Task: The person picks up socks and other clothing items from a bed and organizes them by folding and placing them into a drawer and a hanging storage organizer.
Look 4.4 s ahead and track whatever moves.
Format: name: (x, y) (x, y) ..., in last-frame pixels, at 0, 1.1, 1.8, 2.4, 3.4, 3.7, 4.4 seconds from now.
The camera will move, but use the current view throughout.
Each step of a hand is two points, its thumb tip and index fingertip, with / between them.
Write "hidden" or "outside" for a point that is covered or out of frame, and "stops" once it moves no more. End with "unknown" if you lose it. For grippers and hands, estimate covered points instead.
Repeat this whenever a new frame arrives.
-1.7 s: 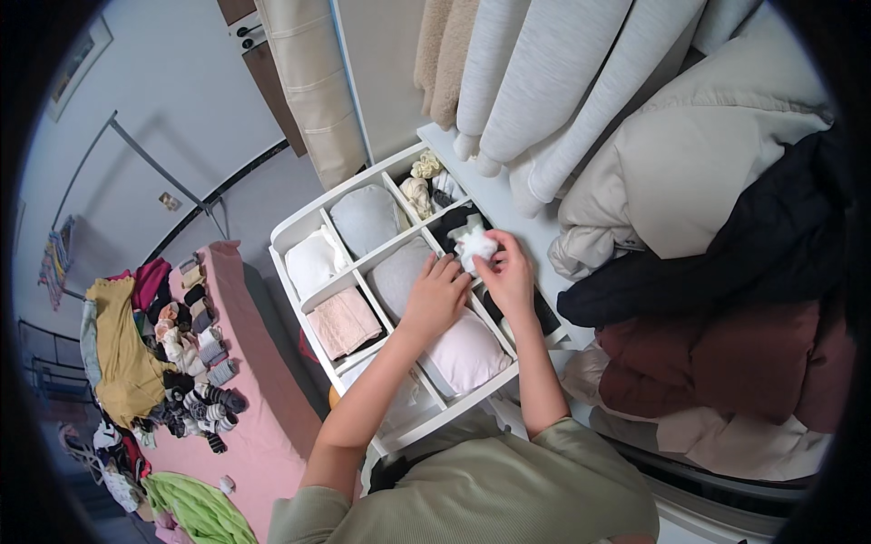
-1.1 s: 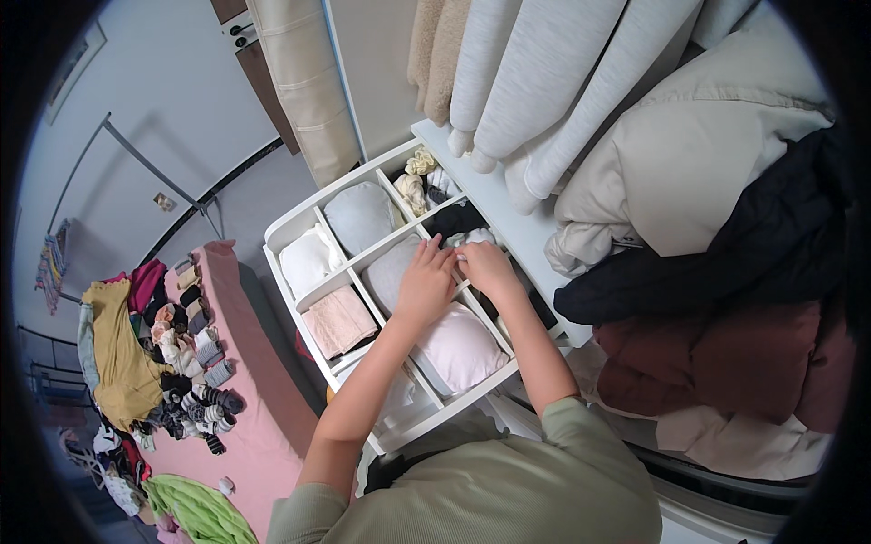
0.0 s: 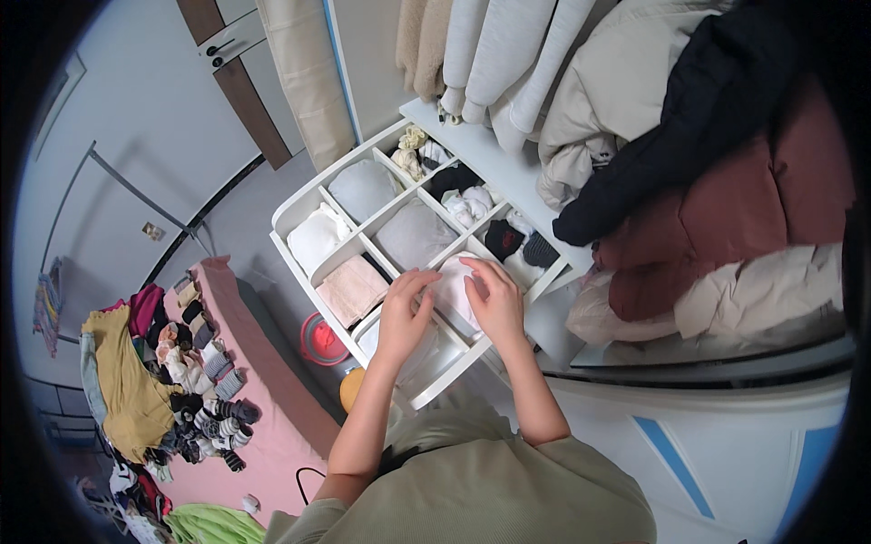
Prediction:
left hand: (429, 293)/(436, 277) (422, 398)/(425, 385) (338, 529)/(332, 519) outside (292, 543)/(288, 537) (293, 521)/(290, 516) (271, 501)/(268, 502)
right hand: (470, 279)/(466, 261) (452, 392)/(441, 378) (347, 522)/(333, 518) outside (274, 528)/(269, 527) (262, 502)/(257, 503) (262, 496)/(252, 489)

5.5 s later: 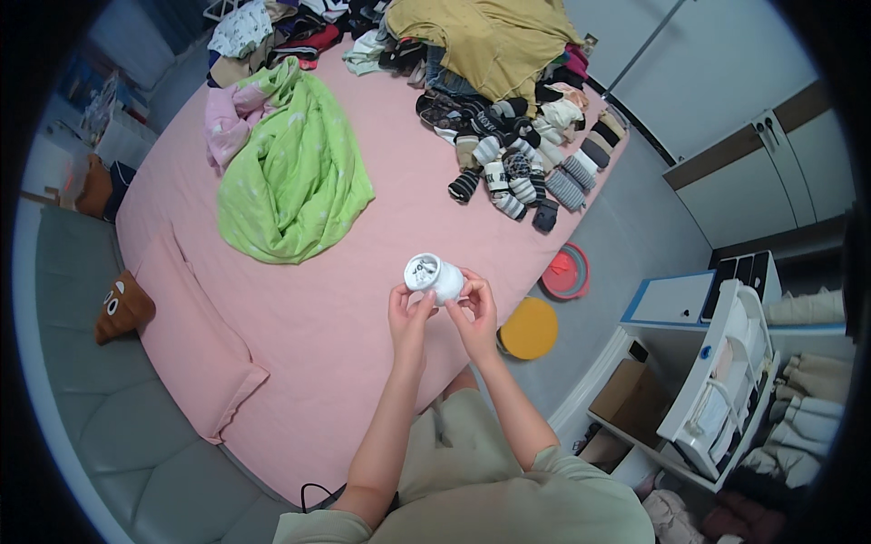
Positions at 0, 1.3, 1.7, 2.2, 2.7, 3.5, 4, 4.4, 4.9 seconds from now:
white rolled socks with printed pattern: (434, 277) (679, 439) (714, 469) (719, 470) (735, 452) (754, 428) (753, 414) (752, 418) (750, 421)
left hand: (431, 292)/(418, 284) (648, 437)/(653, 414) (689, 466)/(696, 450) (698, 470)/(710, 450) (713, 448)/(724, 433) (739, 425)/(741, 418) (731, 414)/(735, 406) (730, 416)/(740, 409) (731, 414)/(744, 405)
right hand: (446, 301)/(462, 293) (651, 448)/(662, 446) (689, 474)/(703, 467) (692, 474)/(706, 472) (713, 457)/(724, 460) (740, 433)/(752, 434) (740, 414)/(745, 411) (736, 414)/(741, 411) (733, 415)/(738, 412)

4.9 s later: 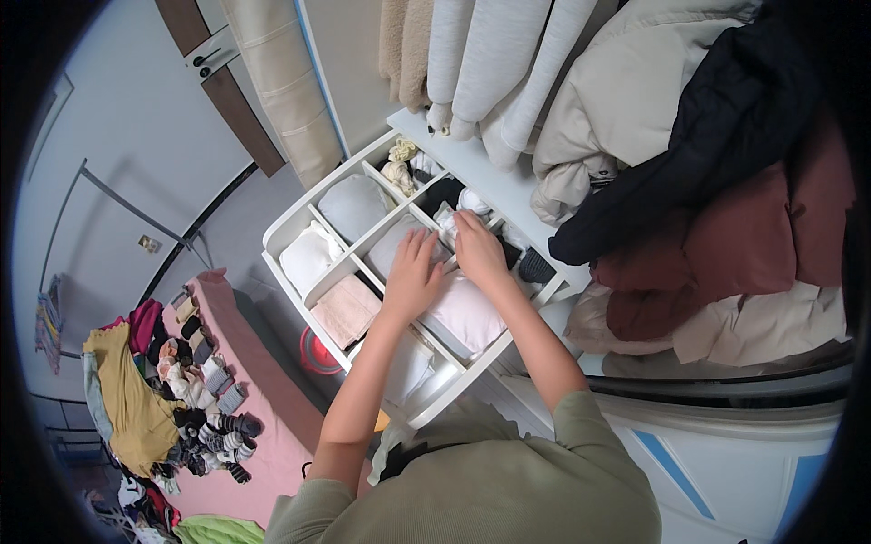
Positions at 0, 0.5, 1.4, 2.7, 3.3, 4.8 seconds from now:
white drawer with divided compartments: (395, 254) (395, 254) (417, 250) (419, 256) (463, 217) (463, 217)
left hand: (438, 266)/(432, 233) (397, 338)/(389, 305) (412, 329)/(413, 302) (430, 332)/(427, 304) (452, 270)/(445, 244) (413, 320)/(404, 293)
right hand: (457, 236)/(459, 218) (428, 346)/(446, 307) (442, 334)/(463, 298) (442, 366)/(450, 346) (492, 306)/(504, 285) (446, 342)/(451, 331)

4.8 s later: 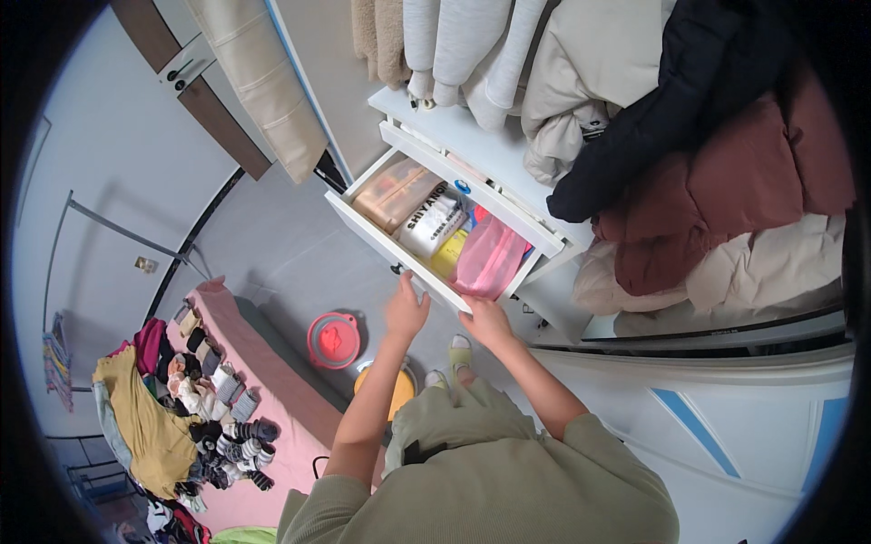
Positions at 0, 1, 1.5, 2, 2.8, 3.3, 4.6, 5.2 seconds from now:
white drawer with black knob: (429, 237) (423, 245) (441, 228) (443, 215) (459, 204) stops
white and blue sliding wardrobe door: (728, 408) (728, 408) (728, 408) (728, 408) (728, 408) (728, 408) (779, 396) (743, 308)
left hand: (425, 296)/(413, 271) (447, 307)/(411, 283) (460, 274)/(426, 256) (467, 255)/(447, 238) (491, 235)/(481, 214) (533, 294)/(548, 279) (622, 373)/(642, 339) (559, 309)/(558, 267)
right hand: (460, 314)/(465, 303) (464, 332)/(463, 312) (477, 317)/(471, 302) (486, 294)/(489, 274) (518, 271)/(537, 257) (562, 316)/(579, 302) (638, 370)/(674, 359) (568, 316)/(607, 285)

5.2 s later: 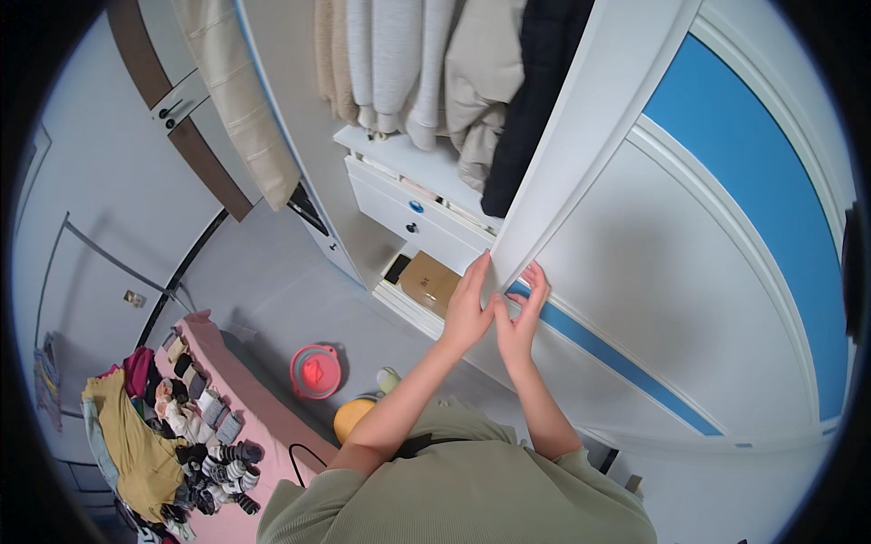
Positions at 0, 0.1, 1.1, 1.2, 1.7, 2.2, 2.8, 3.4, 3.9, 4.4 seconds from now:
white and blue sliding wardrobe door: (660, 245) (644, 228) (487, 129) (475, 122) (430, 113) (426, 121) (576, 408) stops
left hand: (495, 295)/(486, 256) (479, 285)/(470, 245) (363, 210)/(343, 177) (358, 205)/(337, 175) (338, 189)/(312, 167) (332, 198)/(320, 181) (240, 262)/(234, 253) (188, 329)/(182, 325) (173, 368)/(167, 371) (198, 396)/(194, 403)
right hand: (500, 298)/(533, 264) (484, 288)/(516, 254) (353, 206)/(369, 172) (346, 204)/(360, 169) (320, 194)/(329, 160) (311, 187)/(314, 155) (233, 262)/(223, 246) (181, 326)/(172, 319) (160, 362)/(154, 367) (177, 389)/(175, 399)

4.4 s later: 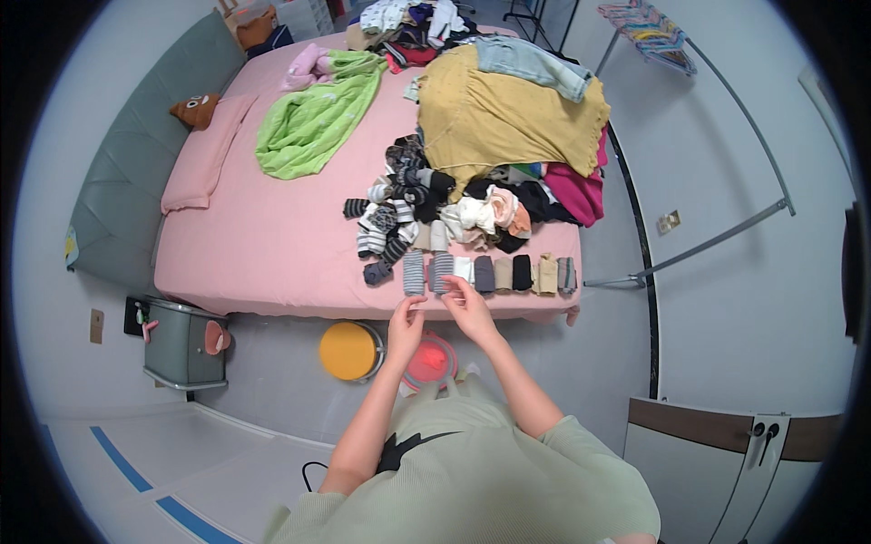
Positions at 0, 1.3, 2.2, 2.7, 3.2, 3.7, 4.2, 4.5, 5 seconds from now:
black striped rolled socks: hidden (427, 215) (393, 220) (363, 323) (404, 496) outside outside outside outside
left hand: (423, 312)/(423, 298) (419, 235)/(410, 227) (400, 223)/(383, 230) (370, 314)/(352, 333) (406, 486)/(399, 501) outside outside outside outside
right hand: (446, 298)/(444, 278) (430, 219)/(427, 204) (404, 224)/(396, 205) (383, 318)/(359, 301) (419, 475)/(392, 481) outside outside outside outside

